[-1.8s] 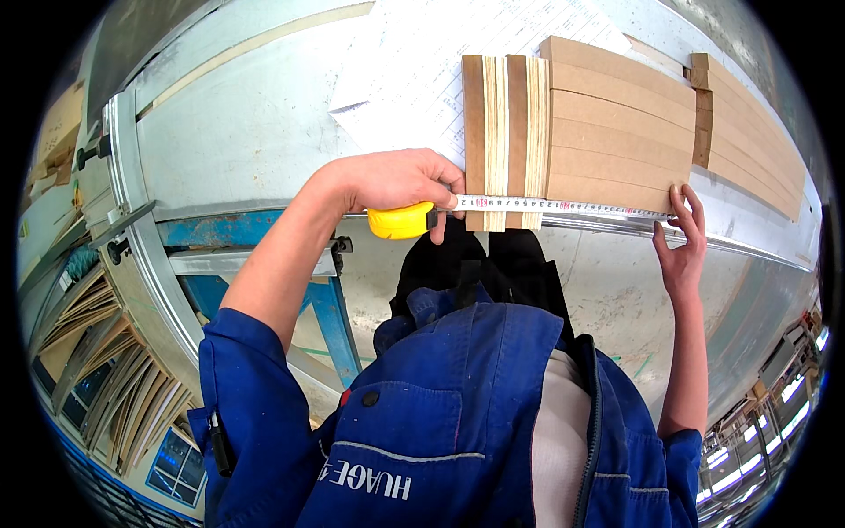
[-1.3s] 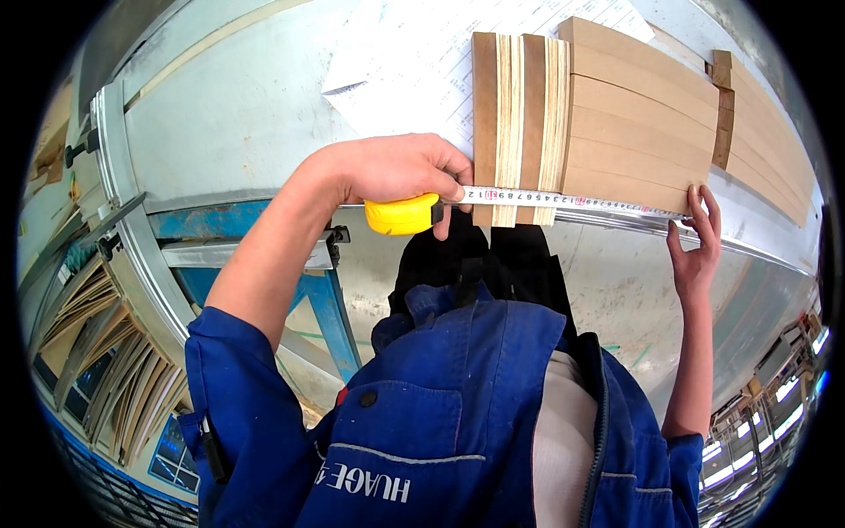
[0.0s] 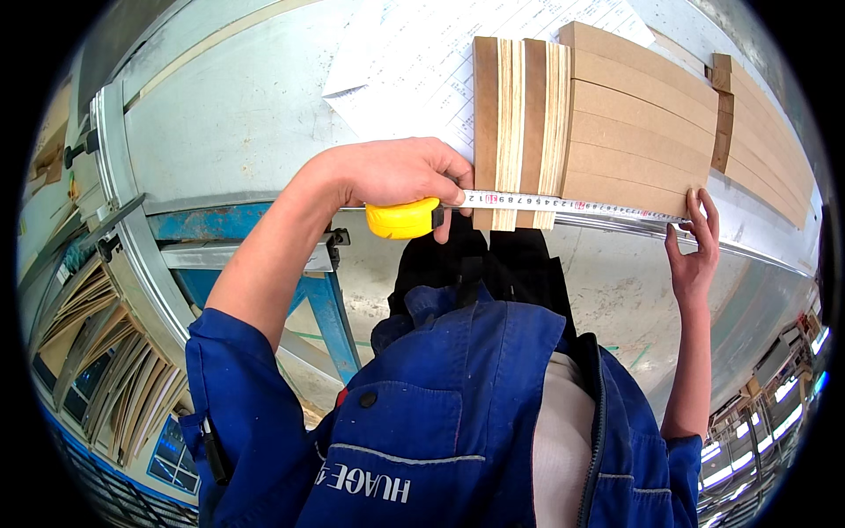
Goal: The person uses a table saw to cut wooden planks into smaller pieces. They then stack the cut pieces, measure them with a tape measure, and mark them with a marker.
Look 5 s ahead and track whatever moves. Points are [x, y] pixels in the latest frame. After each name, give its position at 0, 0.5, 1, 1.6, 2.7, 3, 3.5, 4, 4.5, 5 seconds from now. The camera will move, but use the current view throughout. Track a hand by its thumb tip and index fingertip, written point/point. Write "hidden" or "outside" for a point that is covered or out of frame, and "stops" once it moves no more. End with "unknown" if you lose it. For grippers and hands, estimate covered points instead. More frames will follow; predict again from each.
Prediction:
yellow tape measure: [403, 219] [403, 218] [403, 217] [404, 217] [403, 217] [403, 217] [404, 217] [404, 217] [404, 216] [408, 200]

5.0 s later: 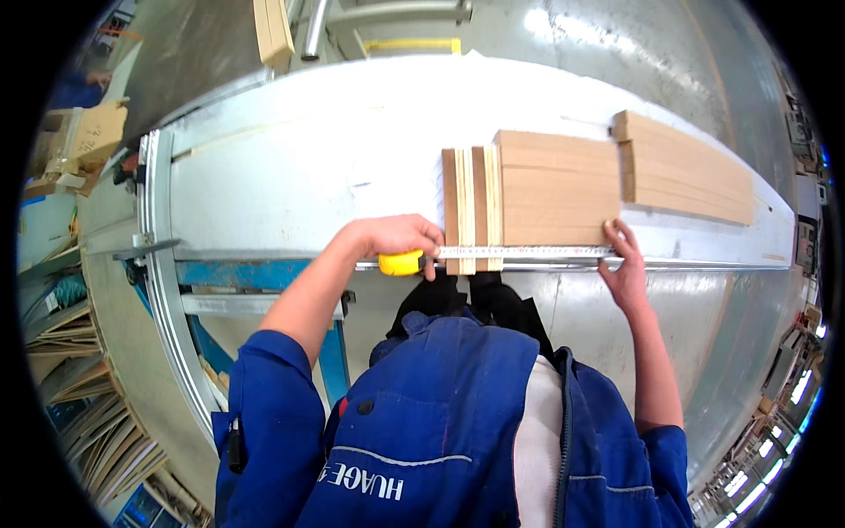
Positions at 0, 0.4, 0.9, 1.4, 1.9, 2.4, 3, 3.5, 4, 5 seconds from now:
yellow tape measure: [401, 263] [389, 270] [395, 222] [381, 231] stops
black marker pen: [236, 445] [236, 445] [236, 445] [236, 445] [236, 445] [236, 445] [236, 445] [372, 490] [477, 366] [582, 185]
left hand: [438, 254]/[439, 263] [432, 240]/[435, 254] [391, 181]/[375, 172] [471, 207]/[439, 170] [530, 254]/[540, 163] [544, 248]/[553, 164] [393, 155]/[360, 136] [410, 157]/[369, 125] [522, 182]/[511, 164] [618, 187]/[613, 202]
right hand: [604, 263]/[607, 222] [641, 256]/[662, 230] [586, 235]/[593, 200] [606, 239]/[614, 210] [622, 161]/[632, 126] [610, 131]/[610, 121] [572, 266]/[535, 227] outside [523, 192]/[513, 188] [598, 166]/[584, 180]

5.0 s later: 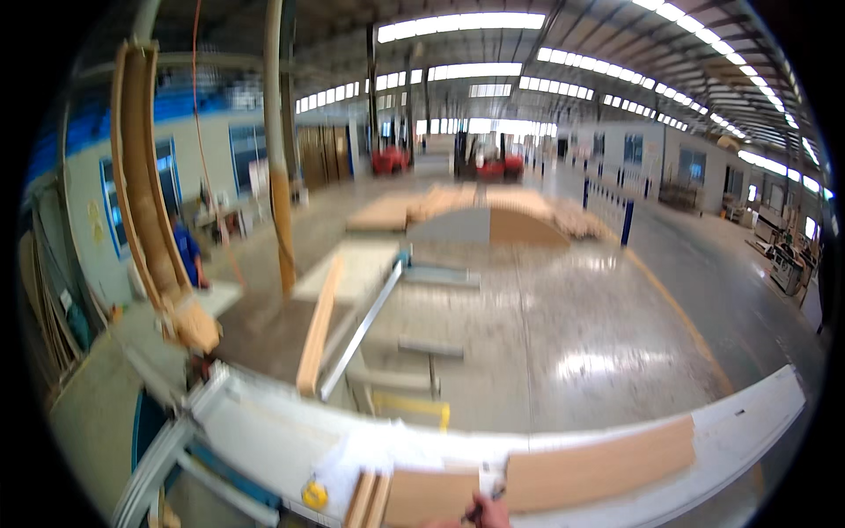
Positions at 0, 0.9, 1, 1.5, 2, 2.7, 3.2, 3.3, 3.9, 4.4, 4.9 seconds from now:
bunch of short plywood strips: [368, 500] [368, 500] [368, 500] [367, 501] [374, 505] [374, 505] [376, 499] [376, 499] [359, 491] [342, 491] [342, 491]
set of short MDF strips: [432, 499] [432, 499] [432, 499] [428, 496] [437, 498] [439, 506] [444, 509] [447, 509] [455, 511] [445, 509] [443, 509]
white printed paper sheets: [376, 451] [376, 451] [375, 457] [368, 449] [342, 420] [347, 445] stops
black marker pen: [481, 508] [439, 489] [426, 488] [388, 506] [439, 468] [455, 486] outside outside [510, 492] [510, 491] [504, 490]
left hand: [457, 496]/[462, 507] [345, 475]/[328, 462] [347, 475]/[331, 462] [331, 462]/[332, 454] [293, 422]/[293, 418] [325, 439]/[313, 410] [385, 521]/[372, 484] [387, 522]/[373, 483] [375, 516]/[363, 485] [405, 494]/[390, 475] [407, 493]/[392, 480]
right hand: [469, 490]/[460, 500] [408, 497]/[415, 480] [398, 496]/[404, 477] [363, 515]/[364, 494] [407, 481]/[415, 462] [424, 496]/[429, 477] outside/[446, 515] outside/[445, 517] [476, 500]/[486, 480] [474, 496]/[488, 478] [468, 497]/[482, 480]

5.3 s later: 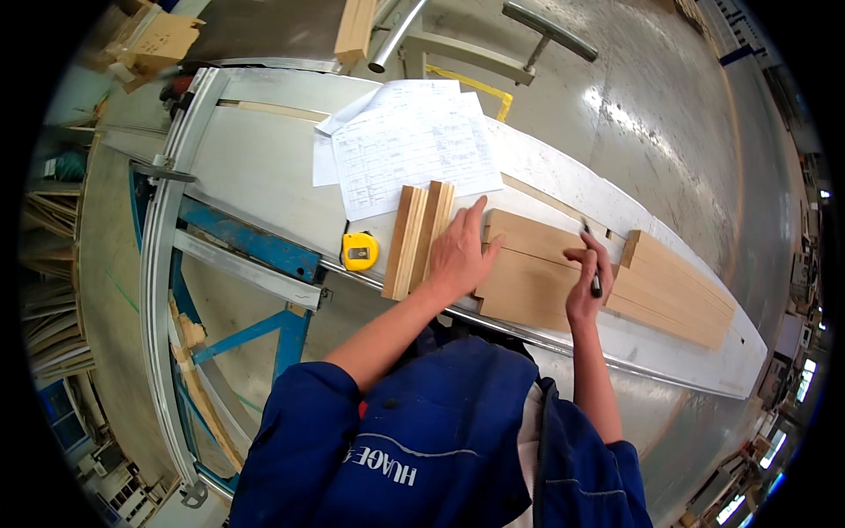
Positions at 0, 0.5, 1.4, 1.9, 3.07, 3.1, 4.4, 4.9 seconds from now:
black marker pen: [593, 264] [537, 245] [564, 257] [554, 250] [562, 265] stops
right hand: [590, 251]/[583, 235] [524, 243]/[531, 236] [549, 245]/[549, 235] [542, 242]/[550, 222] [542, 250]/[551, 242] stops

